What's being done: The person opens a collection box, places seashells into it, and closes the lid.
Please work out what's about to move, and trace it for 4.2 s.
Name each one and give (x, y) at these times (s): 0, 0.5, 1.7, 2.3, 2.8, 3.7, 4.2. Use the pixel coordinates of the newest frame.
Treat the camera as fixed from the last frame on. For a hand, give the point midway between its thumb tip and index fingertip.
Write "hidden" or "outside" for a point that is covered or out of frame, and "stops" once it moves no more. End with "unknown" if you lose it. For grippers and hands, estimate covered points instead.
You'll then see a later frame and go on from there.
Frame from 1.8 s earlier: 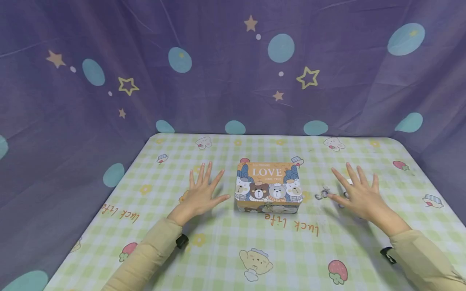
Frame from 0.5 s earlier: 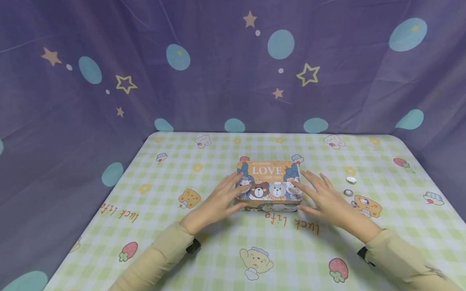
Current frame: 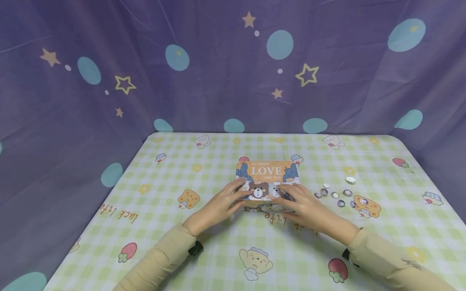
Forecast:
right hand: (271, 208) (265, 211) (259, 206) (263, 208) (263, 205) (264, 177) (274, 157)

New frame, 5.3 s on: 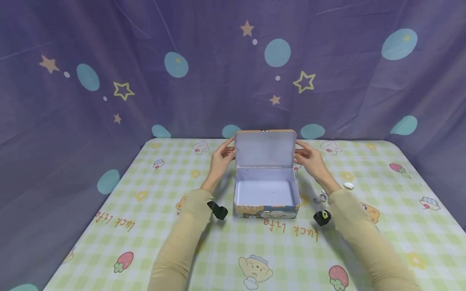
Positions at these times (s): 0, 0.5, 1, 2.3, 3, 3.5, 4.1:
cartoon bear tin box with hinged lid: (267, 176) (266, 176) (266, 182) (268, 185) stops
left hand: (229, 144) (231, 150) (233, 156) (229, 166) (229, 175) (231, 179) (233, 180)
right hand: (290, 147) (287, 150) (288, 158) (295, 162) (318, 166) (336, 172) (340, 183)

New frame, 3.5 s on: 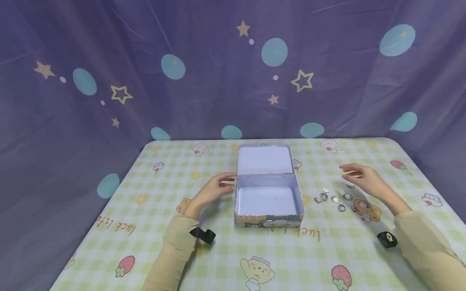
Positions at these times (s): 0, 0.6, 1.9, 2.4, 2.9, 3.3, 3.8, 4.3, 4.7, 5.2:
large white seashell: (350, 184) (350, 184) (348, 184) (339, 180) (328, 174) (320, 169) (308, 163) (292, 163) (277, 168) (270, 177)
right hand: (336, 171) (340, 182) (340, 185) (332, 180) (321, 175) (313, 170) (301, 164) (284, 163) (270, 170) (263, 179)

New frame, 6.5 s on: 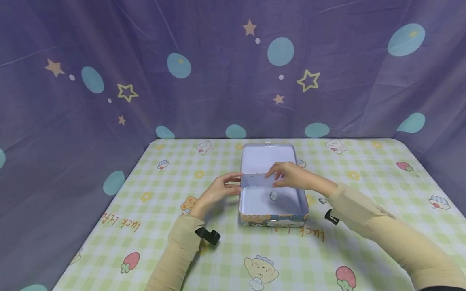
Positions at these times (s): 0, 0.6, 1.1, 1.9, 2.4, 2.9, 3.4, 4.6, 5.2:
right hand: (264, 183) (284, 179) (303, 177) (329, 184) (338, 191) (342, 195) stops

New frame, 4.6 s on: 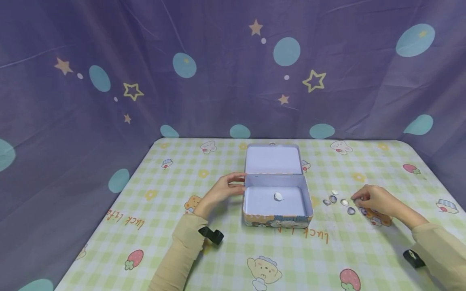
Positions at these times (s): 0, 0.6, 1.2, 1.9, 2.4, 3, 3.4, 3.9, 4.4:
gray-purple seashell: (358, 200) (355, 199) (345, 189) (325, 183) (311, 181) (300, 181) (295, 183) (293, 185) (288, 194)
right hand: (348, 202) (348, 199) (338, 188) (318, 182) (305, 181) (294, 182) (289, 183) (286, 184) (292, 180)

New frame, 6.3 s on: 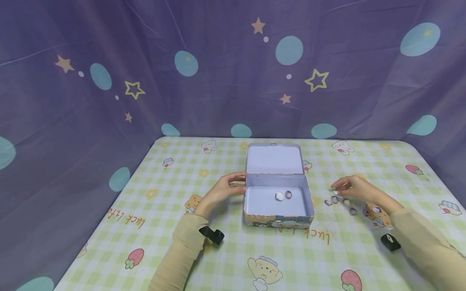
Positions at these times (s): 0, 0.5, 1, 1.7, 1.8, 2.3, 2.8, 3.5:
small white seashell: (336, 192) (335, 192) (335, 192) (335, 192) (335, 192) (335, 191) (335, 187) (326, 179)
right hand: (330, 191) (328, 192) (329, 193) (329, 192) (329, 191) (330, 190) (330, 187) (322, 178)

